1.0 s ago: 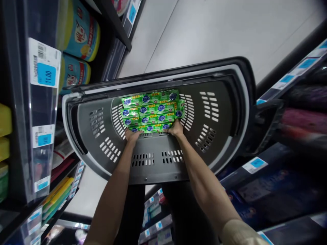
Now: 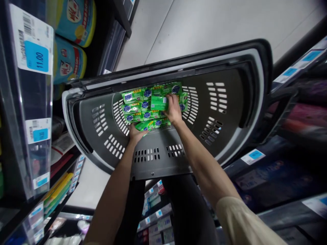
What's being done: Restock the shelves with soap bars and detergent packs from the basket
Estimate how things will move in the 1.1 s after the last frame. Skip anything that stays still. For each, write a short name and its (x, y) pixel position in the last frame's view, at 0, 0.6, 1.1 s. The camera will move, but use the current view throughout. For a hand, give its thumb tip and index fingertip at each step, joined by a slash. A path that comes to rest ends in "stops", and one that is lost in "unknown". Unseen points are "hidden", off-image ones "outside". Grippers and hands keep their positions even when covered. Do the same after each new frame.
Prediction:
green soap bar pack: (143, 124) (143, 123) (163, 105)
green soap bar pack: (161, 123) (162, 117) (180, 130)
right hand: (166, 111)/(164, 98) (154, 124)/(169, 117) (174, 140)/(187, 121)

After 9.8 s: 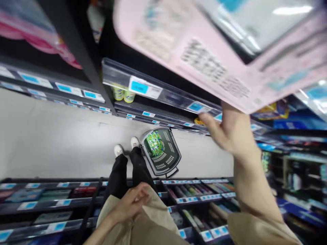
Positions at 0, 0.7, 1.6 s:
left hand: (149, 195)/(151, 188) (153, 151)/(157, 150) (146, 137)/(153, 133)

